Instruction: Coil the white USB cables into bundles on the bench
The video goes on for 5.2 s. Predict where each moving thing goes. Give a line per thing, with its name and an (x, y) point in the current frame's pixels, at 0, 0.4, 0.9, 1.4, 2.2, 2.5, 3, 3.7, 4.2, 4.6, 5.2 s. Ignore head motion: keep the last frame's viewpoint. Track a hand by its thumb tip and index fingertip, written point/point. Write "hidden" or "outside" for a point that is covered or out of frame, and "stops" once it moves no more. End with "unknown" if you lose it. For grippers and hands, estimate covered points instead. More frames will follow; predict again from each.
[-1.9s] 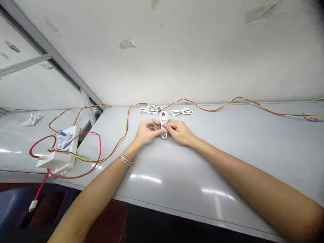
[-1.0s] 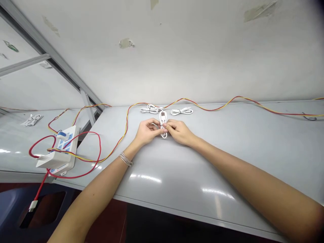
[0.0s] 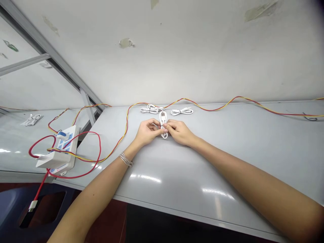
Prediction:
white USB cable: (164, 124) (164, 125) (163, 125) (163, 125) (163, 126) (163, 127) (162, 128) (160, 128) (159, 129) (158, 130) (156, 130)
left hand: (169, 132)/(159, 128) (169, 132)/(159, 128) (168, 131)/(160, 129) (169, 131)/(160, 130) (169, 130)/(160, 131) (163, 121)/(160, 132) (163, 121)/(159, 132) (162, 121)/(156, 132) (161, 121)/(155, 133) (161, 120)/(153, 133) (160, 120)/(158, 124)
right hand: (163, 124)/(170, 135) (163, 124)/(170, 134) (163, 124)/(170, 135) (163, 124)/(170, 135) (163, 126)/(167, 135) (162, 125)/(170, 135) (161, 129)/(166, 137) (160, 141)/(158, 137) (161, 140)/(159, 138) (162, 141)/(163, 142) (166, 135)/(159, 137)

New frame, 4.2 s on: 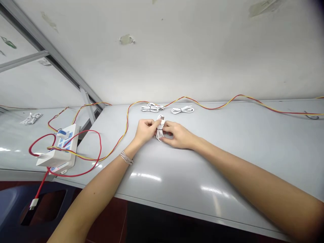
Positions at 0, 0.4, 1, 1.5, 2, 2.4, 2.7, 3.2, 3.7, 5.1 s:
white USB cable: (160, 128) (158, 129) (157, 129) (157, 127) (160, 130) (160, 130) (163, 129) (165, 133) stops
left hand: (162, 119)/(156, 131) (162, 119)/(154, 131) (160, 119)/(159, 123) (159, 118)/(161, 117) (160, 118)/(163, 121) (163, 122)/(164, 118) (165, 124)/(164, 118) (167, 130)/(168, 125) (165, 129)/(168, 124) (163, 131)/(167, 126)
right hand: (162, 139)/(160, 137) (163, 140)/(164, 141) (166, 134)/(160, 136) (170, 132)/(161, 132) (172, 129)/(162, 130) (171, 127)/(162, 125) (170, 125)/(169, 119) (168, 123)/(167, 122) (165, 123)/(169, 122) (164, 125)/(166, 124)

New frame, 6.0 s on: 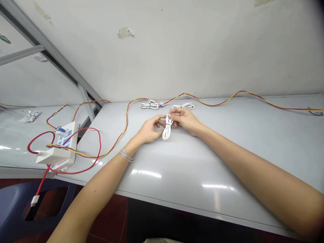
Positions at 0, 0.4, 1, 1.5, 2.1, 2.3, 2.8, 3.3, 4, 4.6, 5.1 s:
white USB cable: (168, 127) (168, 126) (173, 120) (169, 119) (161, 121) (159, 121) (158, 121) (155, 122) (158, 118) stops
left hand: (166, 131)/(168, 118) (166, 131)/(169, 117) (169, 126)/(166, 126) (164, 119)/(163, 120) (161, 114)/(158, 117) (161, 114)/(156, 115) (158, 112)/(154, 107) (156, 111)/(152, 106) (163, 118)/(160, 112) (163, 119)/(161, 111) (164, 119)/(163, 112)
right hand: (166, 116)/(169, 117) (167, 116)/(169, 116) (172, 110)/(175, 109) (174, 112)/(176, 108) (168, 123)/(166, 120) (166, 123)/(167, 122) (162, 126)/(165, 129) (161, 127)/(159, 130) (160, 128)/(163, 131) (158, 131)/(165, 131) (158, 131)/(162, 130)

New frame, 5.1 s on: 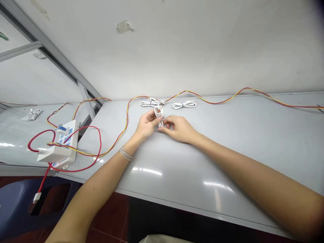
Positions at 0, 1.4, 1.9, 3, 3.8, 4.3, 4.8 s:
white USB cable: (159, 116) (161, 117) (155, 115) hidden (148, 111) stops
white USB cable: (184, 105) (184, 105) (182, 105) (164, 117) (165, 118) stops
left hand: (165, 118)/(164, 110) (165, 118)/(161, 112) (160, 114)/(158, 110) unknown
right hand: (159, 130)/(163, 129) (161, 127)/(163, 128) (181, 110)/(181, 101) (174, 118)/(167, 114) (174, 118)/(168, 114) (173, 118)/(167, 112) (172, 116)/(166, 110)

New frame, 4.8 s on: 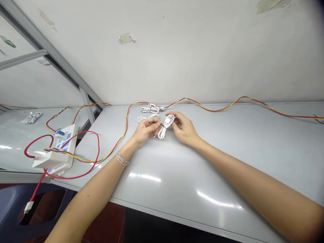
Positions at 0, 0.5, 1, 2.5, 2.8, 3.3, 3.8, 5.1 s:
white USB cable: (166, 126) (166, 126) (166, 124) (173, 126) (168, 128) (157, 120) (151, 120) (152, 121)
left hand: (163, 123)/(161, 125) (162, 124)/(158, 127) (161, 124)/(159, 128) (167, 125)/(166, 125) (171, 132)/(171, 127) (163, 123)/(161, 120) (160, 121)/(157, 119) (161, 121)/(155, 118)
right hand: (171, 122)/(166, 117) (173, 124)/(167, 124) (175, 122)/(172, 122) (172, 119)/(173, 116) (170, 120)/(169, 111) (163, 122)/(167, 122) (166, 119)/(166, 119) (172, 112)/(168, 114)

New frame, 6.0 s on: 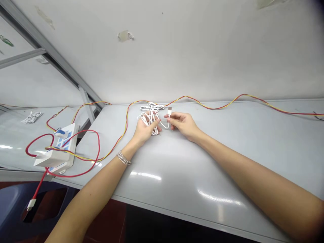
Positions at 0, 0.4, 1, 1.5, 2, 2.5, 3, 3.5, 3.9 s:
white USB cable: (152, 121) (155, 118) (161, 116) (162, 119) (159, 119) stops
left hand: (164, 119)/(157, 114) (161, 127)/(156, 107) (162, 121)/(160, 110) (166, 125)/(164, 113) (161, 119)/(163, 116) (165, 123)/(166, 118) (162, 120)/(165, 118) (165, 120)/(166, 117) (165, 125)/(166, 117)
right hand: (165, 119)/(165, 119) (163, 123)/(164, 120) (164, 122)/(165, 119) (163, 124)/(164, 123) (163, 124)/(165, 124) (163, 123)/(166, 123) (163, 124)/(165, 127) (162, 123)/(164, 125) (164, 121)/(165, 123)

